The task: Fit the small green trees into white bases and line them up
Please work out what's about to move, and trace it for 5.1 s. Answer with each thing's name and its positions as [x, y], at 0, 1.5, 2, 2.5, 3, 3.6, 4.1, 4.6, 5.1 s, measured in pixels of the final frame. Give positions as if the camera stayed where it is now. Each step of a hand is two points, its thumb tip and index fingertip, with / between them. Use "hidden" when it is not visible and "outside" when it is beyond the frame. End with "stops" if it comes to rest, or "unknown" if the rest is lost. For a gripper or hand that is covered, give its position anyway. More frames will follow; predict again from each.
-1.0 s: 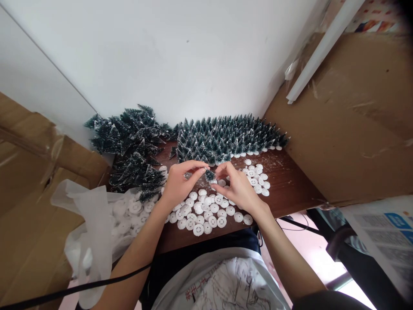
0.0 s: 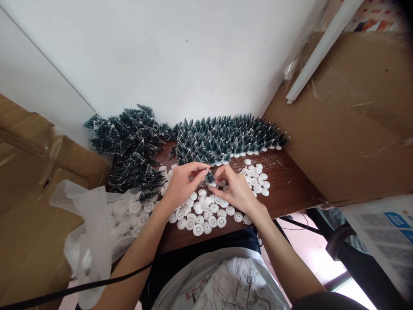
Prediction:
small green tree with white base: [210, 178] [212, 176] [238, 157] [235, 157] [235, 157] [233, 157] stops
left hand: [207, 171]/[212, 169] [211, 180]/[210, 160] [207, 170]/[202, 152] [207, 171]/[203, 152] [207, 172]/[204, 152] [207, 171]/[204, 152] [207, 171]/[205, 153] [209, 173]/[208, 156] [208, 173]/[208, 156]
right hand: [212, 188]/[217, 178] [210, 188]/[210, 168] [236, 166]/[239, 149] [236, 161]/[236, 152] [238, 157]/[237, 155] [237, 157]/[237, 153] [237, 156]/[237, 152] [237, 156]/[232, 148] [237, 156]/[232, 148]

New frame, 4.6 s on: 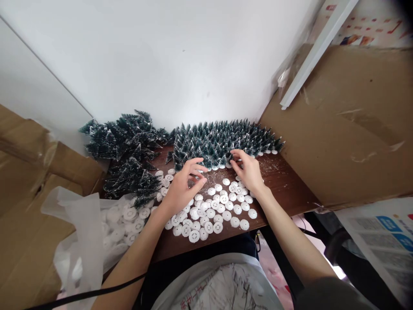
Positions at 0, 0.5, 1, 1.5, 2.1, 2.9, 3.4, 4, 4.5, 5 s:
small green tree: hidden hidden hidden hidden hidden hidden hidden [153, 176] [157, 160] [190, 161]
left hand: [205, 178]/[205, 161] [205, 178]/[205, 162] [198, 173]/[200, 160] [174, 165]/[179, 157] [160, 192]/[158, 174] [156, 180]/[159, 174] [157, 179]/[162, 172] [154, 175]/[158, 162] [161, 156]/[162, 138] [194, 163]/[192, 150]
right hand: [233, 161]/[229, 153] [234, 161]/[228, 153] [232, 161]/[233, 151] [239, 175]/[237, 175] [239, 177]/[239, 179] [237, 177]/[235, 177] [238, 177]/[230, 175] stops

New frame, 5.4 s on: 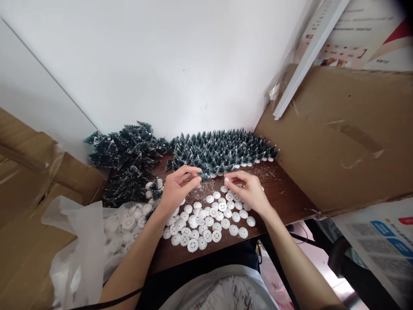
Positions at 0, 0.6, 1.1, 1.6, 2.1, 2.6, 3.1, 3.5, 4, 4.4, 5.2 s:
round white base: [226, 180] [216, 182] stops
right hand: [225, 183]/[222, 178] [218, 183]/[216, 178] [217, 184]/[216, 178] [215, 187]/[214, 180] [215, 187]/[214, 182] [215, 188]/[215, 182] [215, 188]/[215, 182] [217, 187]/[216, 181] [218, 186]/[217, 180] [217, 187]/[217, 181] [215, 190]/[216, 183]

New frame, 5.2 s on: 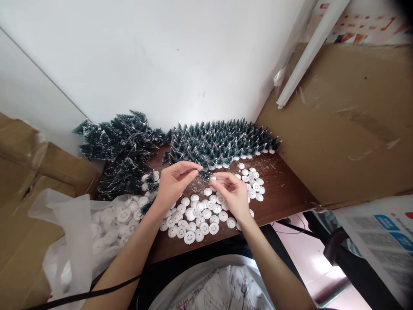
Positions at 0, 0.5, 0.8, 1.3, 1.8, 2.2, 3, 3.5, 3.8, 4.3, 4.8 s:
small green tree: [205, 175] [204, 175] [205, 174] [206, 175] [207, 177] [208, 178] [245, 162] [240, 162] [240, 160] [243, 165] [241, 162]
round white base: [213, 178] [211, 182] [210, 183] [210, 184] [208, 186] [205, 191] [238, 169] [237, 170] [238, 168] [241, 173] [238, 168]
left hand: [200, 172]/[201, 169] [201, 172]/[200, 164] [202, 172]/[199, 160] [204, 176]/[202, 167] [206, 178]/[204, 167] [208, 180]/[208, 169] [197, 170]/[198, 159] [198, 171]/[199, 161] [200, 172]/[200, 162] [203, 174]/[203, 163] [205, 175]/[203, 164]
right hand: [212, 183]/[214, 176] [208, 187]/[211, 179] [206, 188]/[212, 174] [206, 190]/[211, 173] [203, 192]/[210, 170] [199, 197]/[206, 168] [235, 172]/[249, 151] [235, 170]/[239, 151] [236, 169]/[238, 151] [239, 175]/[242, 155] [238, 168]/[241, 157]

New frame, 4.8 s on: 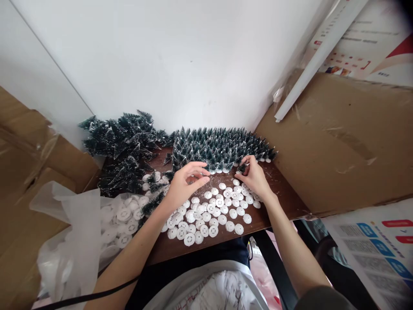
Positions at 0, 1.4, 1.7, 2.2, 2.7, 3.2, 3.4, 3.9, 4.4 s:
left hand: [209, 178]/[208, 167] [209, 179]/[208, 168] [204, 173]/[204, 165] [171, 166]/[176, 160] [173, 171]/[174, 165] [175, 172]/[174, 165] [174, 171]/[174, 166] [167, 169]/[170, 162] [165, 176]/[171, 168]
right hand: [237, 174]/[242, 163] [233, 171]/[235, 162] [233, 172]/[238, 160] [240, 180]/[238, 179] [238, 173]/[238, 175] [236, 172]/[236, 174] [236, 171]/[236, 174] [237, 175]/[235, 175] [237, 183]/[235, 182]

